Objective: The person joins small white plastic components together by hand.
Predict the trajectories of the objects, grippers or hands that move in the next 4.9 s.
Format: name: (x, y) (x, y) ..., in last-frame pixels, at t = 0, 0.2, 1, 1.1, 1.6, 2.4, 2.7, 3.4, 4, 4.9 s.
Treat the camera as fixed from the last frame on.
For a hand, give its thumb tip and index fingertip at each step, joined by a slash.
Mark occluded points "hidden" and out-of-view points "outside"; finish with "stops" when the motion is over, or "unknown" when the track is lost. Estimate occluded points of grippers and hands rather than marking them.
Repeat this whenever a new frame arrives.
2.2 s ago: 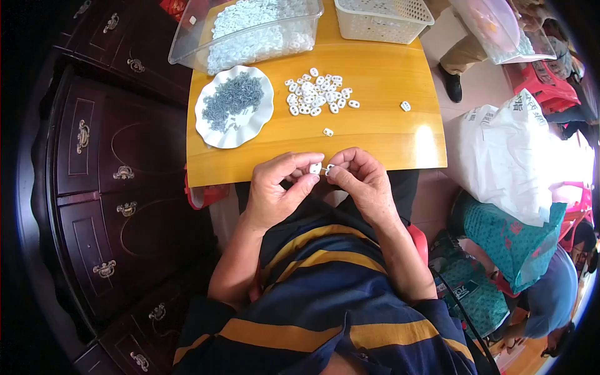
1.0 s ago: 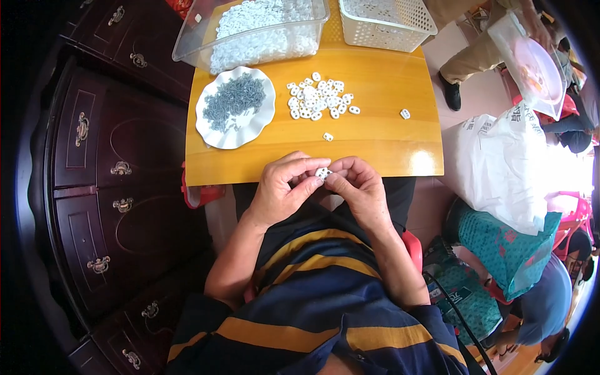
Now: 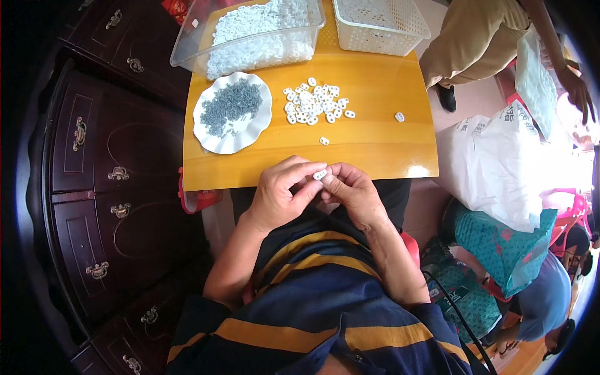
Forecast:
white plastic cord lock shell: (320, 174) (322, 172) (322, 179) (322, 179) (329, 178) (373, 191) (418, 190) (307, 184) stops
white plastic cord lock insert: (322, 177) (322, 178) (322, 182) (322, 182) (330, 180) (374, 193) (419, 191) (307, 184) stops
white plastic cord lock insert: (324, 142) (324, 142) (324, 142) (324, 142) (324, 142) (324, 142) (324, 142) (327, 158) hidden hidden
left hand: (318, 184)/(323, 166) (322, 184)/(327, 162) (323, 184)/(327, 170) (324, 183)/(327, 170) (328, 182)/(335, 169) (354, 195)/(357, 184) (282, 140)/(282, 138) (242, 132)/(236, 133) (284, 132)/(283, 131) (236, 154)/(236, 152)
right hand: (324, 177)/(320, 178) (327, 174)/(320, 177) (332, 177)/(329, 180) (332, 177)/(329, 180) (341, 177)/(338, 180) (382, 190)/(375, 195) (423, 189)/(424, 192) (326, 160)/(331, 156) (375, 175)/(378, 172) (325, 195)/(324, 195)

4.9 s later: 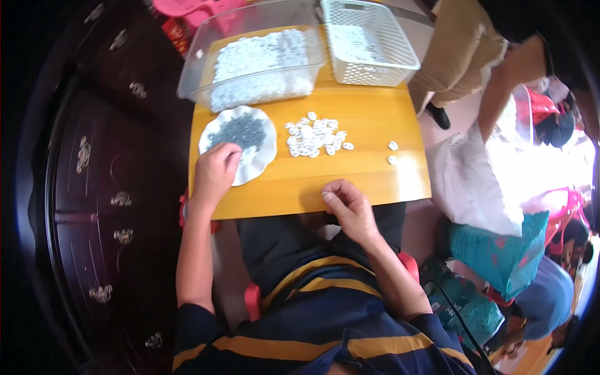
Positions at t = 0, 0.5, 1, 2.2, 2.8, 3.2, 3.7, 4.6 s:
white plastic cord lock insert: hidden hidden hidden (247, 249) (247, 251) (255, 250) (284, 230) (284, 228)
left hand: (237, 154)/(237, 152) (262, 233)/(260, 233) (257, 254)/(256, 253) (253, 248)/(253, 248) (253, 249)/(253, 249) (259, 250)/(259, 249) (251, 216)/(248, 206) (256, 214)/(251, 209)
right hand: (326, 195)/(326, 195) (262, 234)/(258, 237) (263, 253)/(260, 257) (265, 246)/(262, 239) (263, 249)/(262, 244) (268, 247)/(267, 244) (296, 228)/(294, 222) (294, 226)/(292, 222)

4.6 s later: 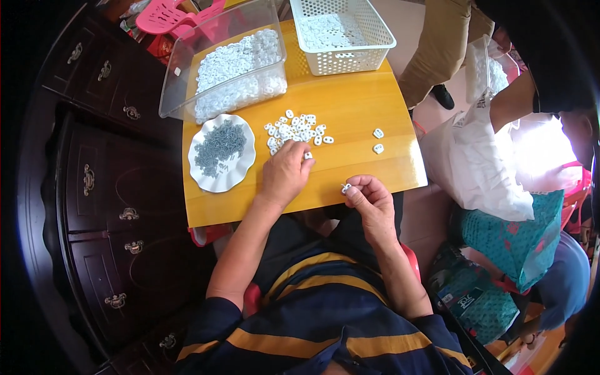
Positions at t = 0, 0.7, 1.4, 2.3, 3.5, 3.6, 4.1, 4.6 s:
white plastic cord lock insert: (346, 188) (331, 188) (335, 190) (327, 196) (322, 199) (322, 199) (321, 196) (316, 202)
white plastic cord lock shell: (307, 156) (311, 187) (307, 186) (301, 186) (314, 194) stops
left hand: (311, 160)/(307, 153) (310, 190)/(314, 179) (302, 188)/(308, 176) (302, 190)/(303, 178) (311, 201)/(314, 185) (311, 201)/(315, 185) (313, 201)/(318, 187) (321, 209)/(322, 186)
right hand: (350, 188)/(348, 182) (335, 189)/(334, 183) (339, 190)/(338, 184) (331, 198)/(329, 190) (326, 201)/(324, 195) (326, 200)/(324, 195) (324, 198)/(323, 195) (324, 194)/(317, 195)

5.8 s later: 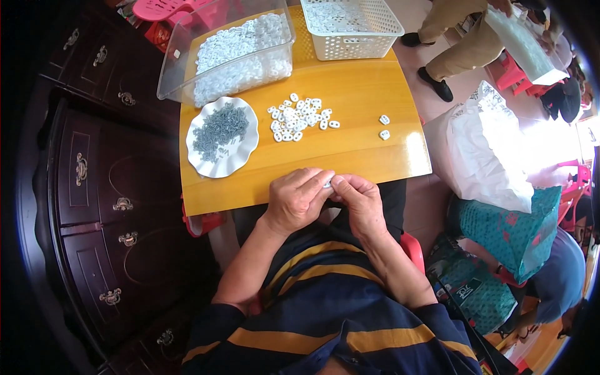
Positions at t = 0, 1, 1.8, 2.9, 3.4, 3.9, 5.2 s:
white plastic cord lock insert: (328, 185) (332, 178) hidden hidden hidden hidden (392, 144)
white plastic cord lock shell: (328, 183) (332, 177) hidden hidden hidden hidden (392, 144)
left hand: (330, 186)/(330, 172) (327, 182)/(332, 165) (227, 152)/(226, 153) (236, 146)/(232, 148) (232, 143)/(228, 143) (226, 146)/(223, 146) (283, 170)/(277, 167)
right hand: (336, 179)/(329, 183) (341, 172)/(335, 177) (361, 131)/(361, 124) (338, 111)/(334, 104) (334, 113)/(339, 111) (333, 106)/(337, 104) (293, 159)/(290, 167)

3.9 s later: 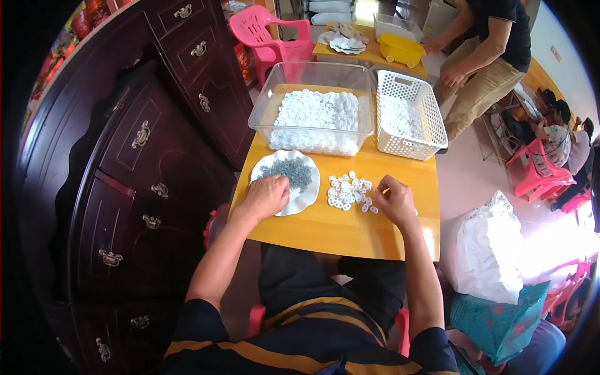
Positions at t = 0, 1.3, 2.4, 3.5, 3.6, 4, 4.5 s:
left hand: (285, 191)/(282, 190) (331, 228)/(328, 225) (328, 241)/(335, 232) (359, 252)/(357, 250) (361, 253)/(359, 251) (368, 256)/(365, 254) (366, 250)/(366, 250)
right hand: (379, 191)/(382, 191) (339, 223)/(334, 228) (339, 234)/(335, 241) (364, 254)/(362, 251) (367, 253)/(365, 249) (371, 259)/(369, 256) (373, 255)/(370, 252)

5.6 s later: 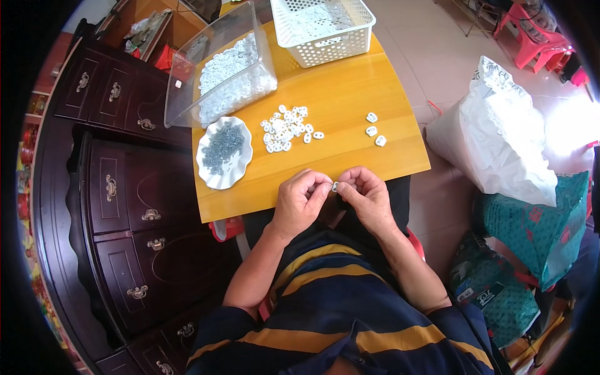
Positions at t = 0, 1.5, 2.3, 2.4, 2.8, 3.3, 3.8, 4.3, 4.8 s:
white plastic cord lock insert: (336, 187) (346, 176) stops
white plastic cord lock shell: (318, 135) (323, 157) (336, 172) (336, 173) (336, 172) (330, 169) (322, 169) (314, 167) (311, 165)
left hand: (328, 185)/(327, 184) (322, 160)/(326, 152) (337, 181)/(337, 164) (337, 180)/(338, 165) (335, 180)/(337, 165) (327, 173)/(334, 162) (316, 170)/(326, 162) (314, 172)/(322, 163) (312, 167)/(315, 157)
right hand: (340, 185)/(341, 182) (351, 175)/(349, 169) stops

